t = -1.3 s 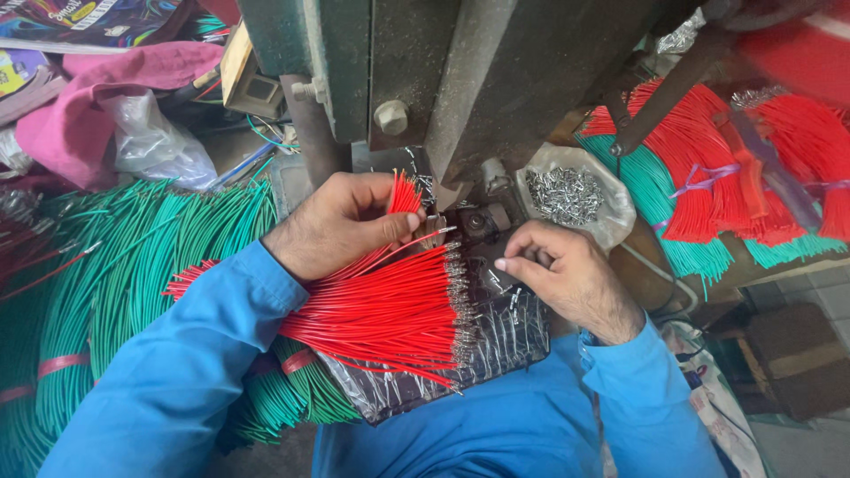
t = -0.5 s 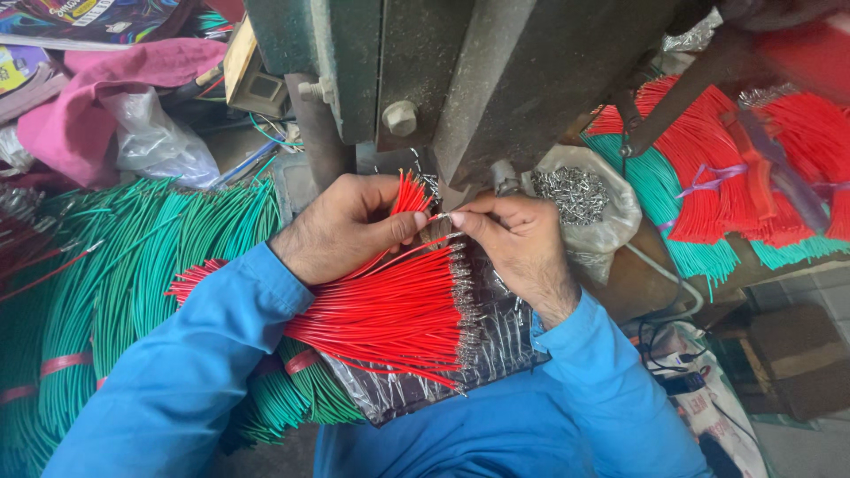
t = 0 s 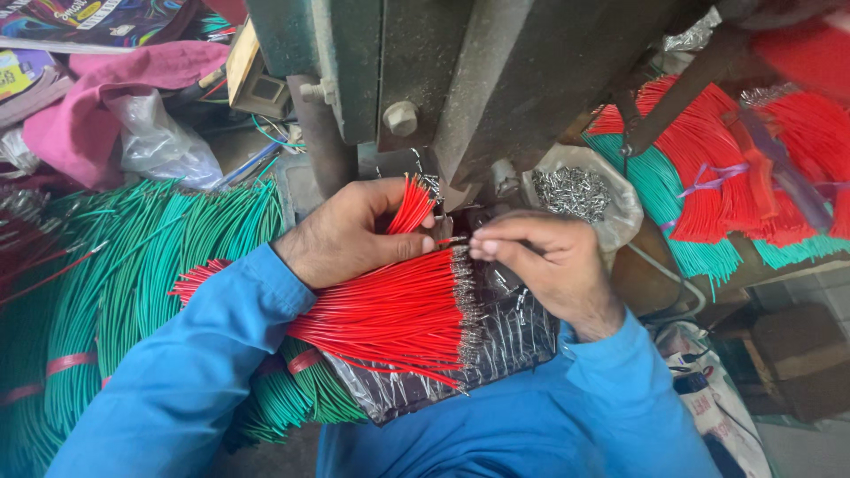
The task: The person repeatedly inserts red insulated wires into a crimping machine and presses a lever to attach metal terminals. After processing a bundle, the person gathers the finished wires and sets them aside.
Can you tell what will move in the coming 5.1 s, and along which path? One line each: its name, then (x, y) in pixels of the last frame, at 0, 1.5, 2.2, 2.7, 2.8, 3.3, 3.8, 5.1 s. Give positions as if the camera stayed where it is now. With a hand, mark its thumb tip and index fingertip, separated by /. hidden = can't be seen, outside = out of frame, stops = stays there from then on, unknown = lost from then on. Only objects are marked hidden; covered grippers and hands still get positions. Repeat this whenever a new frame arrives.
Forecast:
left hand: (430, 243)/(431, 227) (421, 228)/(426, 224) (417, 213)/(427, 217) (426, 224)/(430, 219) (423, 221)/(431, 223) (424, 222)/(428, 227) (430, 244)/(429, 230) (426, 221)/(433, 223)
right hand: (489, 249)/(479, 236) (458, 219)/(455, 215) (500, 260)/(496, 251) (467, 219)/(463, 211) (462, 218)/(458, 212) (458, 220)/(455, 216) (485, 246)/(477, 235) (460, 219)/(457, 214)

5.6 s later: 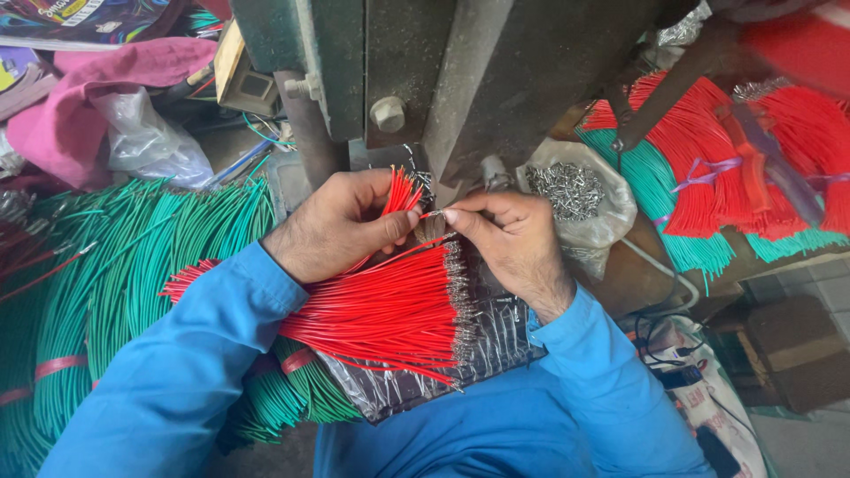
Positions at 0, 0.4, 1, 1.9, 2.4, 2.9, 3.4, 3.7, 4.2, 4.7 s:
right hand: (454, 217)/(449, 209) (530, 280)/(517, 266) (498, 223)/(490, 213) (456, 216)/(451, 211) (522, 268)/(517, 256) (464, 217)/(462, 207) (458, 216)/(455, 211) (478, 243)/(469, 233) (509, 256)/(502, 242) (468, 215)/(464, 209)

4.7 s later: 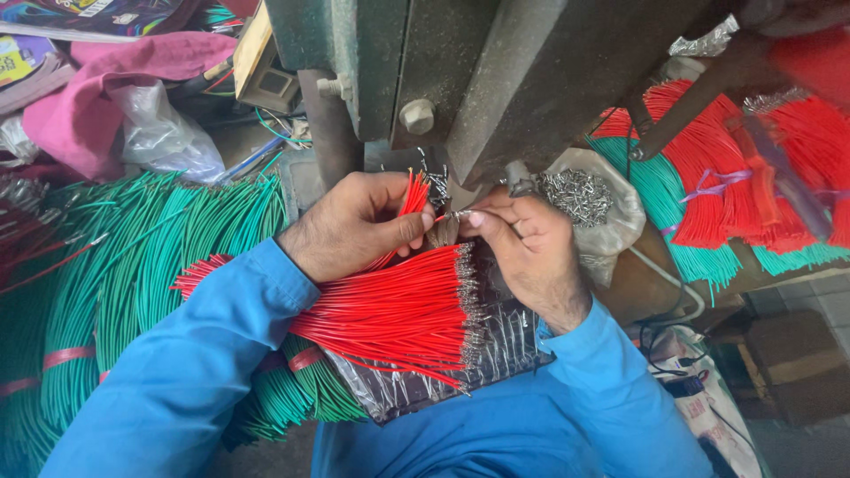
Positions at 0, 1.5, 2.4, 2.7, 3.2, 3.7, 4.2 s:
pinch of small metal terminals: hidden hidden hidden hidden (548, 271) (507, 283) (507, 283)
left hand: (431, 222)/(429, 229) (429, 221)/(428, 227) (431, 252)/(425, 232) (429, 224)/(426, 230) stops
right hand: (477, 218)/(474, 213) (479, 221)/(473, 211) (529, 218)/(522, 207) (580, 218)/(575, 201) (544, 257)/(534, 248) (543, 257)/(534, 245) (525, 251)/(523, 243)

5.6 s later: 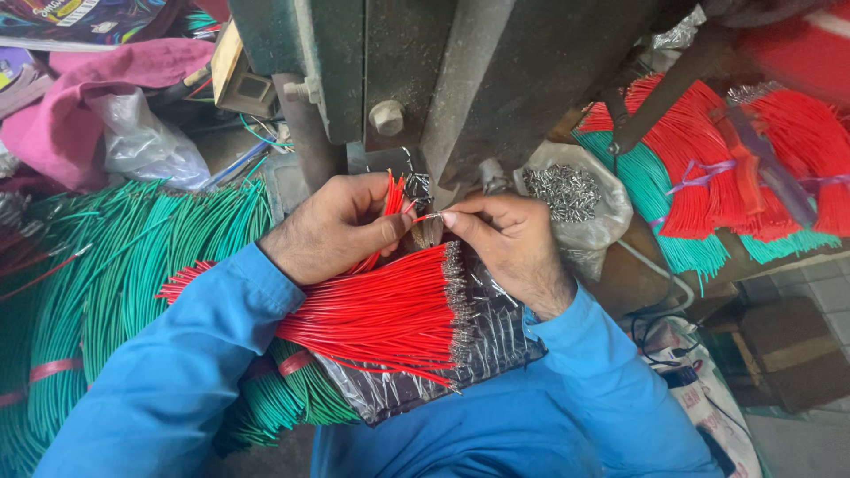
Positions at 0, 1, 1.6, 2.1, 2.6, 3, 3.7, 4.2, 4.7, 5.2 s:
left hand: (411, 223)/(414, 227) (416, 223)/(420, 225) (416, 222)/(412, 229) (421, 243)/(415, 229) (415, 220)/(412, 223) (416, 218)/(414, 226) (423, 240)/(419, 222) (415, 219)/(417, 219) stops
right hand: (454, 220)/(448, 212) (484, 219)/(474, 204) (454, 218)/(453, 212) (497, 246)/(489, 233) (489, 220)/(486, 210) (455, 219)/(449, 213) (491, 252)/(484, 239) (492, 228)/(486, 216) (455, 216)/(450, 210) (454, 222)/(448, 213)

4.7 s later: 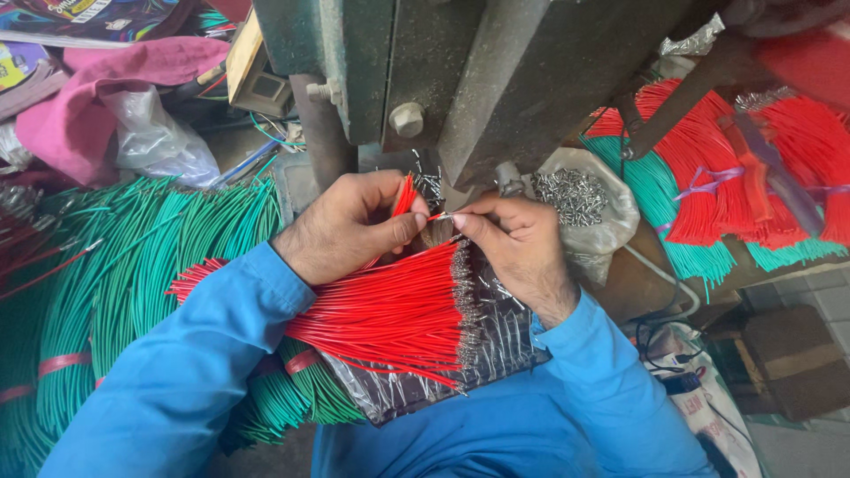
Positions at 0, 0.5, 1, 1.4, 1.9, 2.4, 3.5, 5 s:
left hand: (425, 221)/(426, 223) (422, 221)/(421, 224) (423, 220)/(419, 222) (420, 221)/(419, 222) (425, 218)/(412, 228) (426, 219)/(411, 228) (427, 254)/(423, 230) (423, 220)/(418, 224)
right hand: (462, 219)/(457, 213) (461, 224)/(455, 216) (506, 283)/(507, 274) (508, 280)/(502, 263) (513, 231)/(500, 217) (482, 214)/(474, 197) (509, 257)/(501, 243) (467, 220)/(463, 211)

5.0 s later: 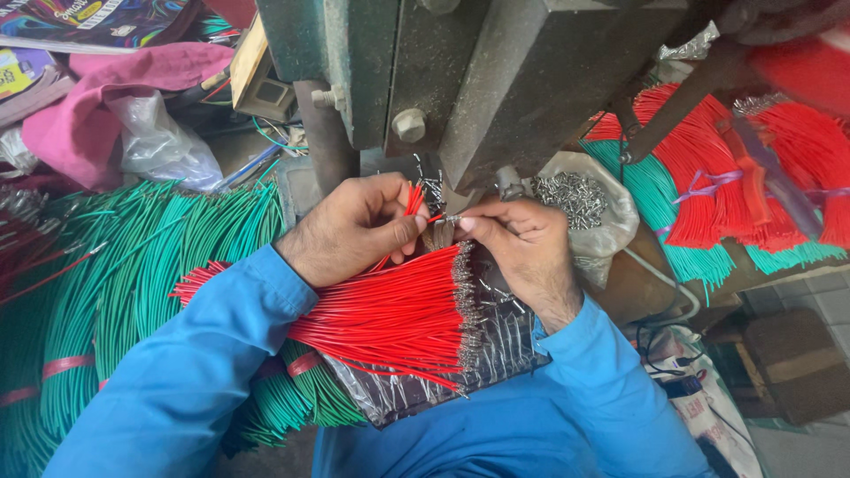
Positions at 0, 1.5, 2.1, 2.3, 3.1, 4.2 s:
right hand: (467, 223)/(464, 214) (500, 249)/(500, 239) (461, 223)/(457, 220) (463, 222)/(463, 223) (497, 302)/(497, 291) (497, 224)/(493, 214)

